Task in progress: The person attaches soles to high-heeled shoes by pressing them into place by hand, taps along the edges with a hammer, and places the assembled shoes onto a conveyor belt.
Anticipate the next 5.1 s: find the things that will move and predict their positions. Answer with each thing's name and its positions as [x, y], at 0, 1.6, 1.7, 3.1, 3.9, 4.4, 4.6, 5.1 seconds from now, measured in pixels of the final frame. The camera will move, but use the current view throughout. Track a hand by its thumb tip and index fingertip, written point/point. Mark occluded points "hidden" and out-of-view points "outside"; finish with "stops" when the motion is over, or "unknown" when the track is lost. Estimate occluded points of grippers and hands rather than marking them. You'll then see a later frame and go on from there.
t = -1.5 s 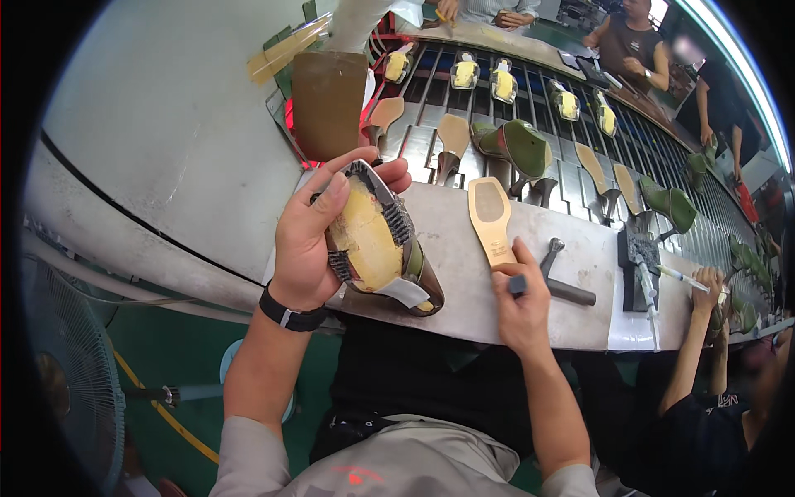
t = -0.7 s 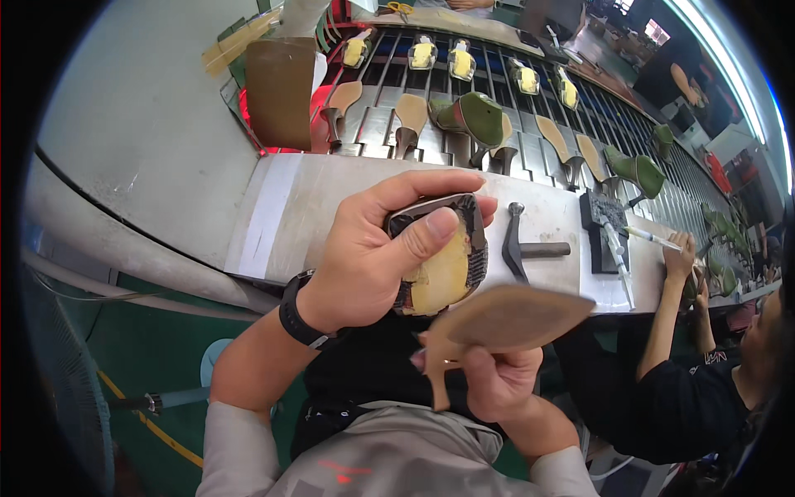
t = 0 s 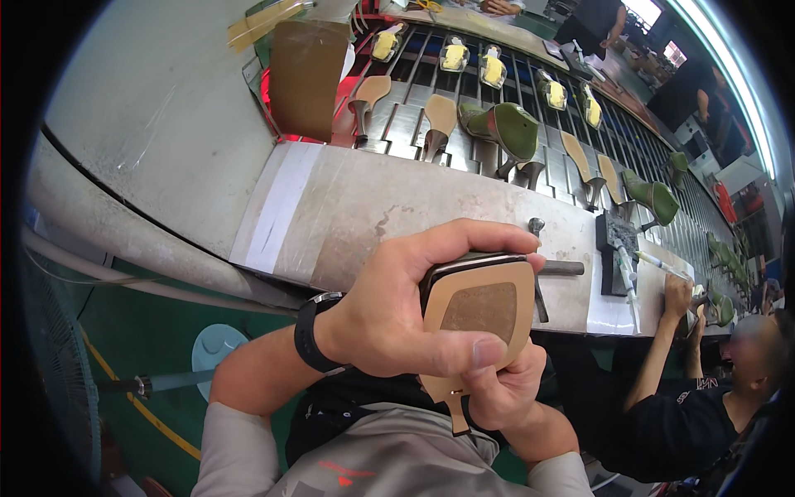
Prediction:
green and silver shoe upper on a last: [453, 276] [460, 274] [463, 271] [418, 233] [424, 233] [432, 224] [429, 230] [404, 267]
tan sole with silver high heel: [475, 329] [520, 280] [521, 277] [397, 287] [415, 282] [407, 276] [425, 277] [430, 285]
left hand: [495, 355]/[518, 234] [501, 162]/[545, 158] [511, 182]/[543, 153] [347, 280]/[348, 266] [398, 271]/[404, 250] [415, 263]/[408, 247] [447, 222]/[441, 191] [440, 225]/[452, 200]
right hand: [461, 350]/[446, 336] [533, 266]/[494, 261] [535, 263]/[495, 261] [416, 290]/[436, 284] [439, 279]/[449, 266] [448, 276]/[459, 266] [496, 249]/[491, 238] [443, 262]/[450, 216]

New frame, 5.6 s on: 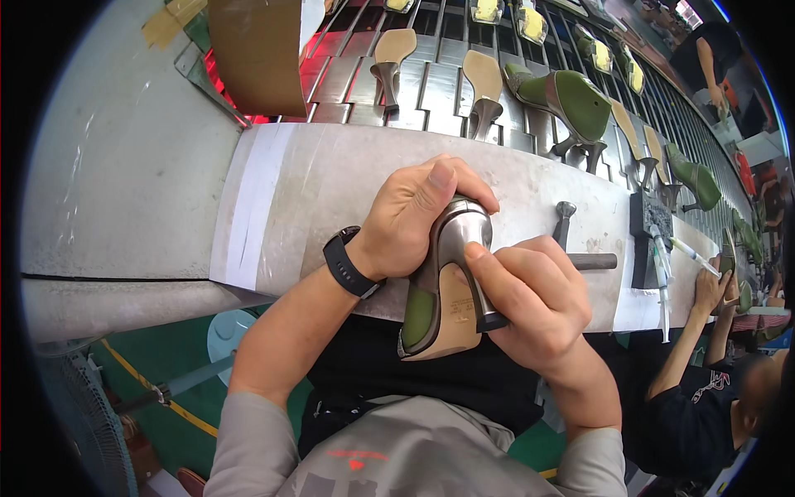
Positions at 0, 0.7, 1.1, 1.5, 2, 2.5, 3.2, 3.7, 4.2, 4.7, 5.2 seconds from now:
green and silver shoe upper on a last: [429, 280] [435, 257] [447, 255] [452, 255] [460, 262] [454, 260] [428, 234] [443, 260] [434, 245] [457, 241] [456, 247]
tan sole with silver high heel: [457, 298] [463, 268] [485, 258] [493, 258] [499, 266] [492, 258] [448, 219] [434, 283] [442, 277] [462, 277] [458, 282]
left hand: [444, 157]/[490, 208] [461, 130]/[475, 140] [494, 131]/[501, 157] [505, 138]/[494, 154] [512, 146]/[495, 158] [505, 144]/[490, 157] [418, 215]/[391, 169] [431, 305]/[431, 248] [444, 306]/[438, 247] [434, 315]/[459, 249] [441, 314]/[459, 248]
right hand: [487, 287]/[476, 241] [486, 181]/[493, 205] [499, 176]/[524, 205] [491, 203]/[516, 199] [471, 203]/[476, 181] [482, 235]/[476, 227] [461, 223]/[485, 184] [436, 290]/[449, 232] [456, 279]/[465, 216] [465, 284]/[469, 224] [457, 290]/[465, 223]

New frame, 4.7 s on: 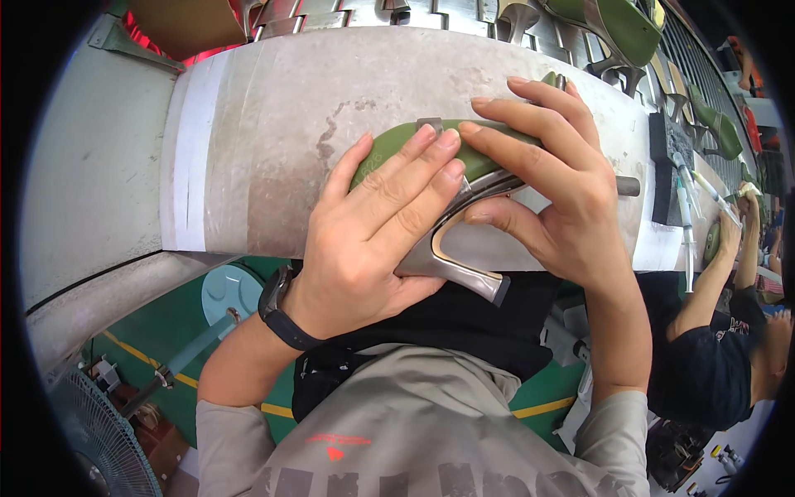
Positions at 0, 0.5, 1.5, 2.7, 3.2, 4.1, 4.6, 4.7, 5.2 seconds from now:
green and silver shoe upper on a last: [460, 155] [458, 164] [496, 160] [503, 156] [490, 165] [489, 158] [488, 157] [489, 156] [499, 155]
tan sole with silver high heel: [470, 205] [463, 211] [508, 202] [520, 199] [518, 201] [473, 217] [496, 196] [488, 200] [519, 183]
cobbler's hammer: [621, 185] [621, 185] [621, 185] [645, 109] [633, 233] [529, 298] [501, 314] [497, 317] [693, 234]
left hand: [433, 257]/[464, 165] [442, 254]/[465, 163] [481, 206]/[503, 103] [496, 213]/[545, 84] [495, 210]/[537, 83] [481, 185]/[482, 117] [484, 180]/[482, 117] [483, 171]/[483, 112] [519, 187]/[514, 80]
right hand: [474, 214]/[475, 131] [463, 223]/[469, 129] [597, 200]/[603, 153] [617, 85]/[592, 81] [575, 229]/[587, 181] [480, 280]/[516, 237] [455, 298]/[475, 248] [449, 293]/[472, 248] [677, 210]/[678, 172]

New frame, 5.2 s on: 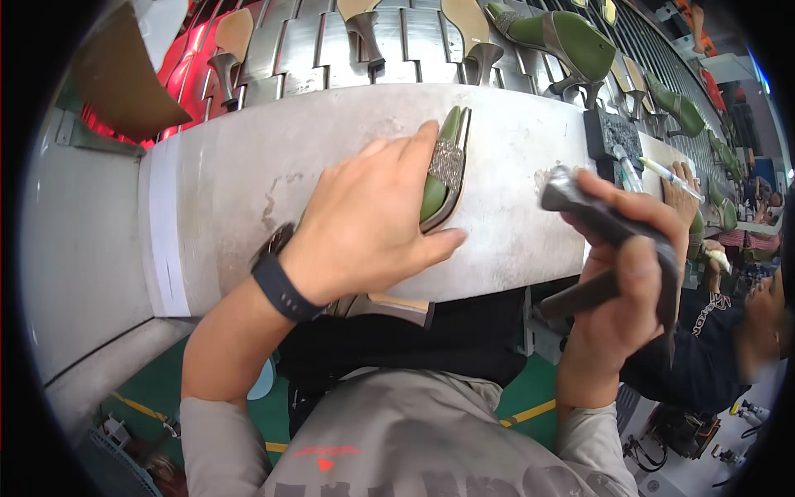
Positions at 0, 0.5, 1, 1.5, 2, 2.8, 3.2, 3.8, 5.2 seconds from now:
green and silver shoe upper on a last: [425, 199] [413, 195] [405, 226] [406, 305] [324, 251] [318, 252] [320, 251] [324, 244] [314, 247]
tan sole with silver high heel: [447, 221] [435, 211] [467, 217] [493, 333] [374, 244] [372, 234] [372, 236] [383, 239] [371, 228]
cobbler's hammer: [619, 242] [540, 115] [633, 299] [680, 349] [480, 357] [463, 390] [462, 409] [475, 257] [417, 194]
left hand: [448, 225]/[431, 123] [423, 223]/[416, 125] [488, 267]/[493, 109] [483, 315]/[546, 244] [389, 306]/[350, 285] [373, 305]/[365, 300] [374, 300]/[363, 295] [379, 314]/[369, 316] [375, 322]/[366, 320]
right hand: [596, 222]/[596, 180] [505, 79]/[491, 87] [644, 331]/[635, 250] [676, 475]/[658, 306] [443, 360]/[437, 333] [401, 389]/[395, 356] [408, 411]/[409, 378] [404, 262]/[407, 246] [335, 132]/[354, 170]

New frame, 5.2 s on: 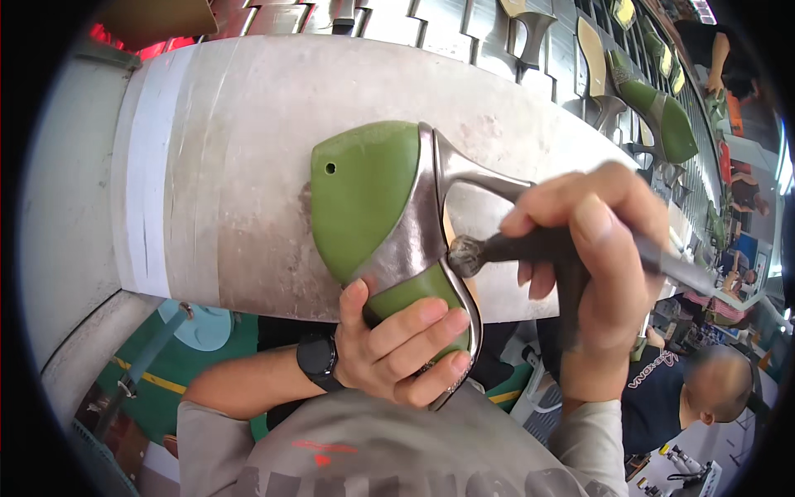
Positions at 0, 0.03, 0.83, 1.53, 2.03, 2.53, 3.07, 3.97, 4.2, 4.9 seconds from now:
green and silver shoe upper on a last: [391, 248] [391, 249] [396, 270] outside outside stops
tan sole with silver high heel: [451, 236] [450, 236] [448, 254] [496, 7] [488, 24] stops
cobbler's hammer: [569, 251] [571, 242] [565, 227] [581, 196] stops
green and silver shoe upper on a last: [677, 78] [677, 78] [677, 78] [677, 78] [677, 78] [677, 78] [690, 67] [322, 301] [136, 266] [216, 271]
tan sole with silver high heel: [686, 160] [686, 160] [686, 160] [686, 160] [682, 156] [679, 154] [663, 160] [452, 242] [448, 123] [463, 164]
left hand: [449, 348]/[458, 356] [449, 347]/[458, 354] [437, 341]/[424, 331] [375, 219]/[377, 177] [422, 245]/[431, 206] [463, 193]/[461, 186] [433, 232]/[432, 211] [344, 228]/[314, 170] [202, 312]/[141, 211] [93, 379]/[118, 151]
right hand: [592, 188]/[551, 217] [584, 174]/[545, 209] [555, 206]/[542, 212] [590, 13]/outside [686, 91]/[687, 92] [682, 177]/[682, 180] [670, 86]/[682, 95] [461, 247]/[403, 238] [438, 118]/[404, 126] [458, 153]/[441, 209]

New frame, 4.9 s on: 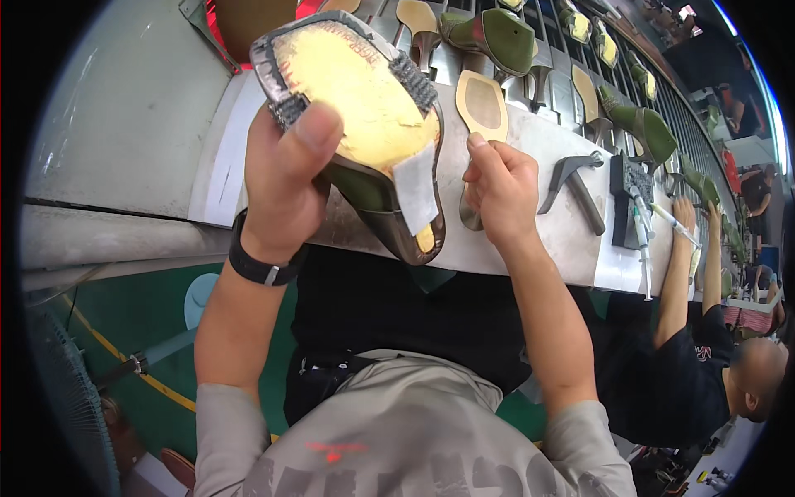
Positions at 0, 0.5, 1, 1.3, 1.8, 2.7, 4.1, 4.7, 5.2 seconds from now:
green and silver shoe upper on a last: [366, 137] [354, 149] [427, 185] [445, 216] [434, 237] [440, 202] [370, 291] [360, 222] [376, 184]
tan sole with silver high heel: [481, 137] [506, 242] [539, 312] [485, 296] [473, 304] [522, 210] [386, 355] [326, 293] [369, 252]
left hand: [319, 106]/[352, 66] [293, 74]/[343, 55] [432, 94]/[441, 38] [496, 216]/[522, 149] [480, 386]/[522, 188] [428, 12]/[524, 49] [292, 331]/[287, 303] [298, 279]/[273, 255] [335, 245]/[330, 219]
right hand: [478, 135]/[471, 174] [543, 308]/[542, 296] [542, 320]/[520, 295] [484, 352]/[439, 324] [481, 335]/[431, 337] [566, 169]/[490, 186] [365, 395]/[391, 398] [347, 308]/[375, 305] [415, 246]/[435, 235]

